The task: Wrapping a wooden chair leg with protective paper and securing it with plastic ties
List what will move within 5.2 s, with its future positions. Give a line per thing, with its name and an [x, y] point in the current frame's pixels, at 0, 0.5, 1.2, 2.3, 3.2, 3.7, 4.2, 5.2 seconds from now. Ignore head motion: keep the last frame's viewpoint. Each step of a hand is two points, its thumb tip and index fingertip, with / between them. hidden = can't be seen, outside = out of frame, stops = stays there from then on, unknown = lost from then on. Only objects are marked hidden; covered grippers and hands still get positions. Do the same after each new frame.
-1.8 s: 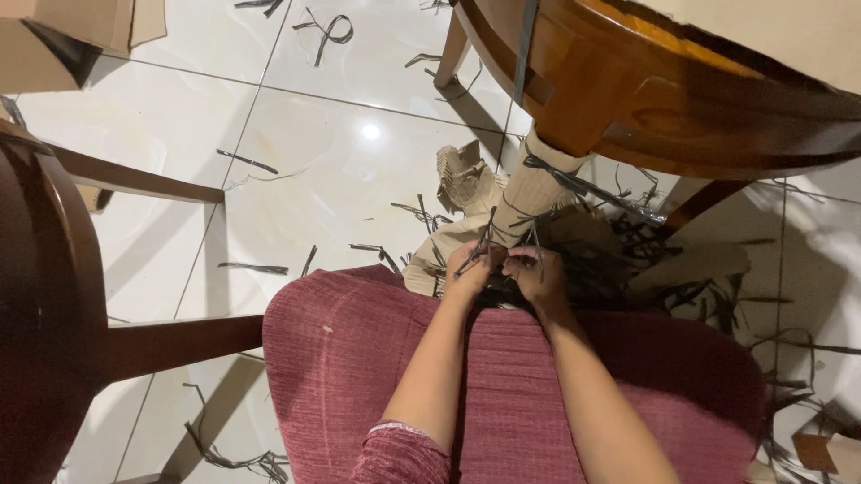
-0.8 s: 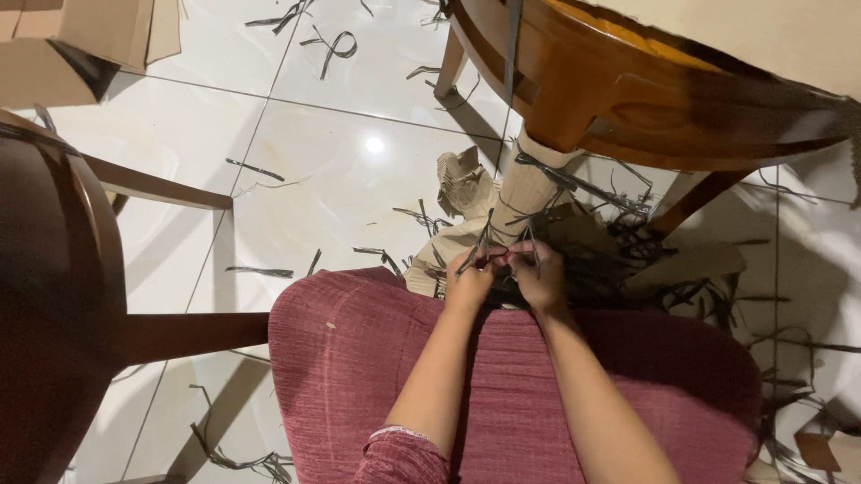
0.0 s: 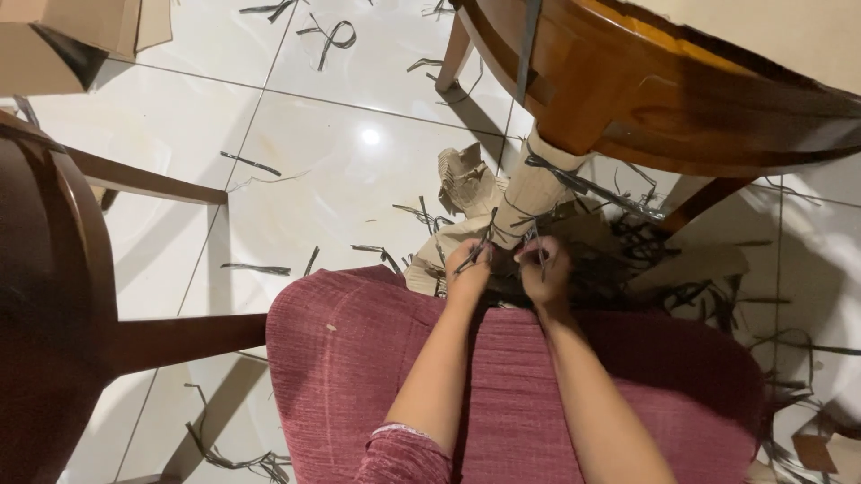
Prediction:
wooden chair with cardboard-covered seat: [673, 74] [673, 74] [673, 74] [673, 74] [673, 74] [653, 64] [628, 60] [625, 35]
black plastic tie: [506, 239] [514, 266] [553, 247] stops
left hand: [486, 250]/[488, 250] [482, 249]/[480, 248] [499, 296]/[487, 285] [516, 304]/[509, 296] [519, 313]/[504, 304] [532, 310]/[519, 306] [535, 295]/[528, 292] [533, 314]/[536, 286]
right hand: [522, 251]/[523, 249] [544, 242]/[551, 241] [563, 239]/[572, 234] [525, 251]/[532, 219] [491, 235]/[510, 215] [485, 241]/[521, 229] [445, 235]/[473, 220] [550, 234]/[552, 225]

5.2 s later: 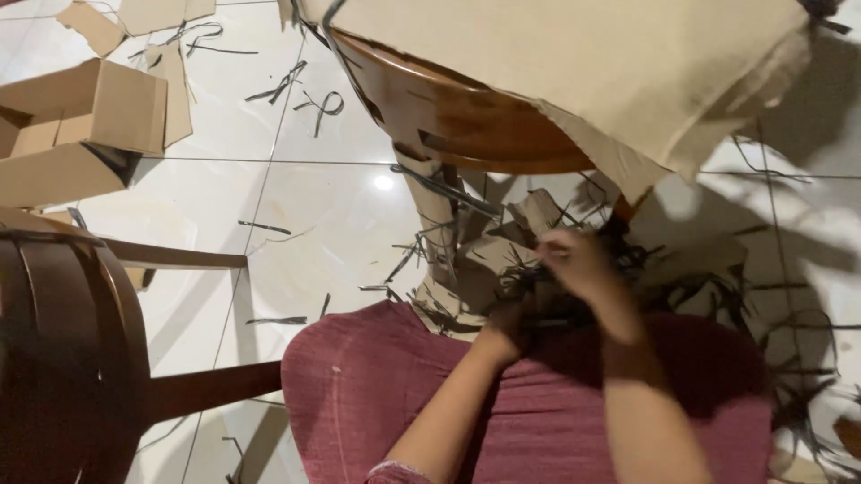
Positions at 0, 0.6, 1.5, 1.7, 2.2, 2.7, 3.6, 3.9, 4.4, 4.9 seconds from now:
wooden chair with cardboard-covered seat: [552, 74] [552, 74] [549, 32] [532, 35] [487, 21] [455, 29] [432, 48] stops
long piece of brown wrapping paper: [693, 262] [693, 262] [693, 262] [693, 262] [693, 262] [693, 262] [693, 262] [693, 262] [693, 262] [692, 202]
left hand: [535, 328]/[536, 300] [522, 319]/[522, 308] [463, 240]/[428, 232] [457, 240]/[427, 228] [396, 210]/[354, 188] [347, 184]/[344, 169] [562, 391]/[557, 353] [554, 366]/[554, 327] [557, 342]/[559, 323] [568, 351]/[566, 334]
right hand: [537, 249]/[539, 240] [536, 300]/[533, 284] [595, 213]/[623, 191] [583, 211]/[610, 196] [527, 241]/[561, 227] [482, 257]/[504, 265] [564, 358]/[550, 347] [581, 338]/[569, 332] [658, 275]/[658, 249] [659, 227]/[660, 221]

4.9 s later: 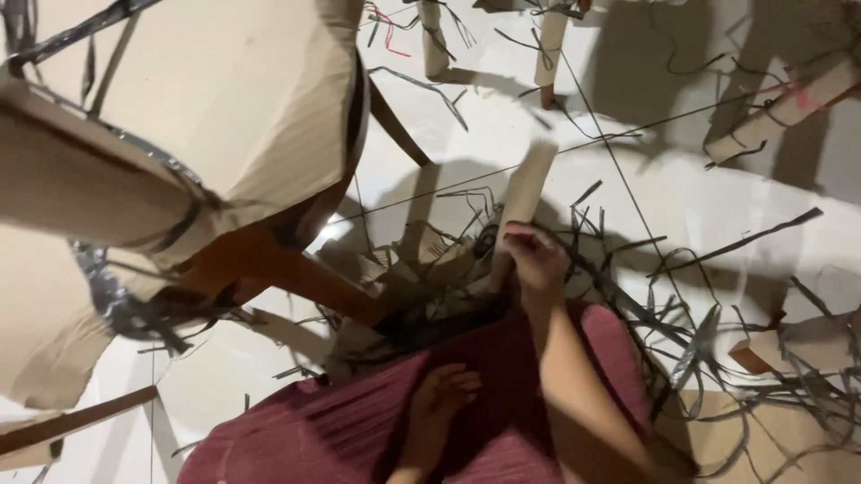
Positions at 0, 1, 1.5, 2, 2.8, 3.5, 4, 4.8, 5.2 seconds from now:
long piece of brown wrapping paper: [521, 208] [381, 327] [341, 387] [307, 316] [199, 340] [218, 326] [234, 326] stops
black plastic tie: hidden hidden hidden hidden hidden hidden hidden [401, 325] [386, 301]
left hand: [464, 388]/[463, 368] [421, 402]/[420, 403] [428, 378]/[427, 376] [257, 357]/[256, 330] [101, 319]/[126, 309] [271, 343]/[250, 324] [415, 445]/[421, 425] [407, 435]/[418, 414] [398, 423]/[404, 420]
right hand: [505, 239]/[505, 232] [414, 325]/[430, 327] [370, 368]/[369, 323] [320, 288]/[342, 271] [245, 322]/[267, 312] [257, 319]/[284, 288] [432, 365]/[428, 343] [397, 331]/[412, 328] [390, 311]/[396, 310]

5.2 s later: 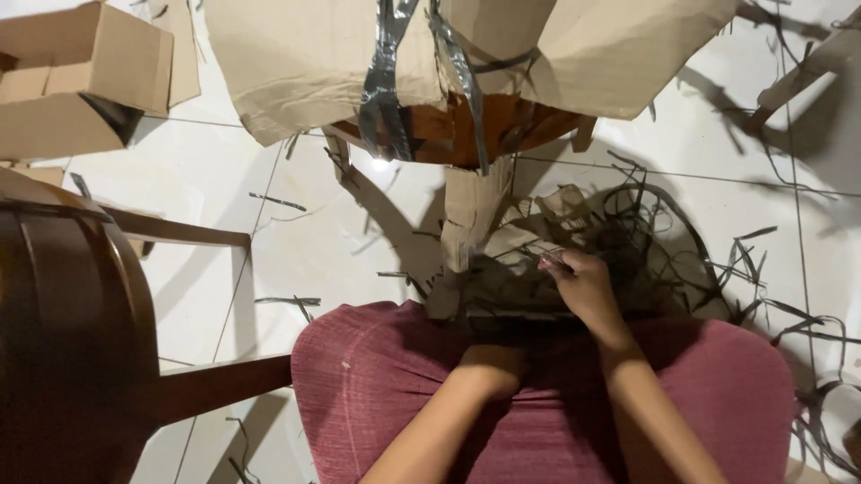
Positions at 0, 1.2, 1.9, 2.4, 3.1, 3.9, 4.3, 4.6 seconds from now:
long piece of brown wrapping paper: [474, 208] [474, 208] [474, 208] [458, 193] [448, 213] [442, 209] [439, 194] [434, 188]
black plastic tie: [538, 251] [535, 253] [522, 194] [527, 195] [576, 206] [535, 182] [486, 187] [480, 186]
left hand: [525, 366]/[520, 366] [444, 248]/[475, 240] [476, 248]/[466, 227] [465, 238]/[456, 214] [471, 255]/[490, 226] [451, 241]/[439, 206] [427, 186]/[440, 165] [433, 163]/[438, 137]
right hand: [540, 262]/[544, 263] [627, 248]/[636, 235] [563, 219]/[545, 221] [472, 208]/[484, 199] [565, 249]/[581, 225] [495, 193]/[503, 173] [444, 189]/[478, 159] [440, 182]/[465, 159]

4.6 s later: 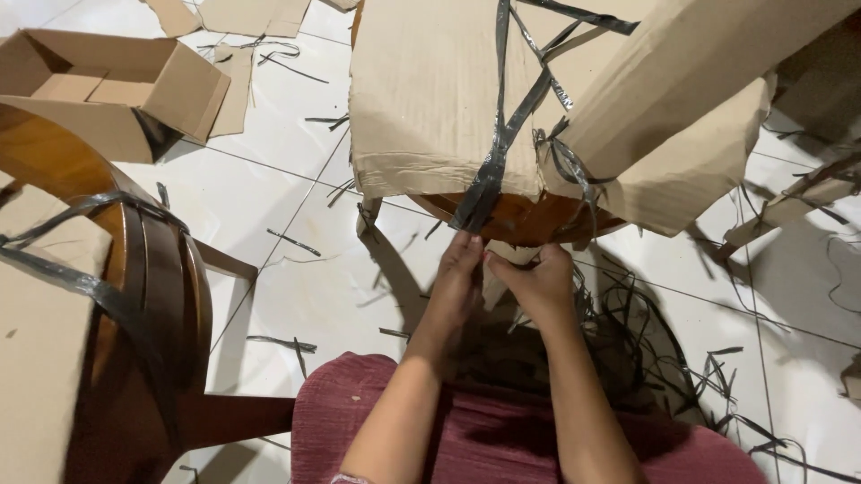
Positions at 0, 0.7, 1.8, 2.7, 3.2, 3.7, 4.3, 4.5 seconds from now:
black plastic tie: [518, 263] [505, 283] [522, 278] [514, 280] [505, 284] [498, 255] [506, 260] [509, 269]
left hand: [481, 236]/[485, 215] [513, 283]/[512, 271] [508, 277]/[531, 275] [505, 294]/[518, 295] [457, 256]/[480, 282] [402, 222]/[418, 242] [500, 254]/[498, 261] [501, 252]/[506, 257]
right hand: [486, 254]/[507, 238] [524, 274]/[537, 263] [535, 283]/[533, 274] [516, 285]/[522, 293] [533, 281]/[513, 298] [560, 271]/[539, 295] [540, 280]/[522, 303] [526, 285]/[509, 302]

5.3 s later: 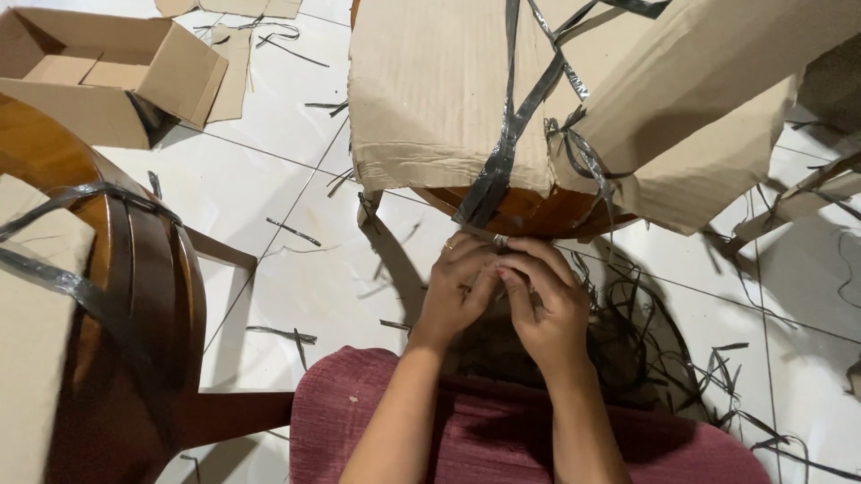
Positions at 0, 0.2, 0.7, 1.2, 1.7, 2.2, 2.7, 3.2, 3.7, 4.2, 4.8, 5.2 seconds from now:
left hand: [501, 257]/[510, 264] [498, 256]/[507, 268] [506, 253]/[506, 258] [501, 258]/[498, 245] [503, 267]/[473, 230] [510, 269]/[474, 223] [495, 273]/[470, 235] [480, 258]/[456, 239] [505, 381]/[496, 376] [521, 397]/[509, 388] [510, 392]/[504, 394] [501, 387]/[495, 394]
right hand: [503, 264]/[498, 258] [511, 260]/[495, 256] [530, 262]/[511, 256] [532, 263]/[507, 252] [532, 260]/[508, 254] [523, 258]/[503, 263] [521, 262]/[502, 267] [544, 273]/[536, 281] [599, 399]/[597, 392] [567, 372]/[556, 371] [529, 322]/[523, 306] [523, 322]/[528, 312]

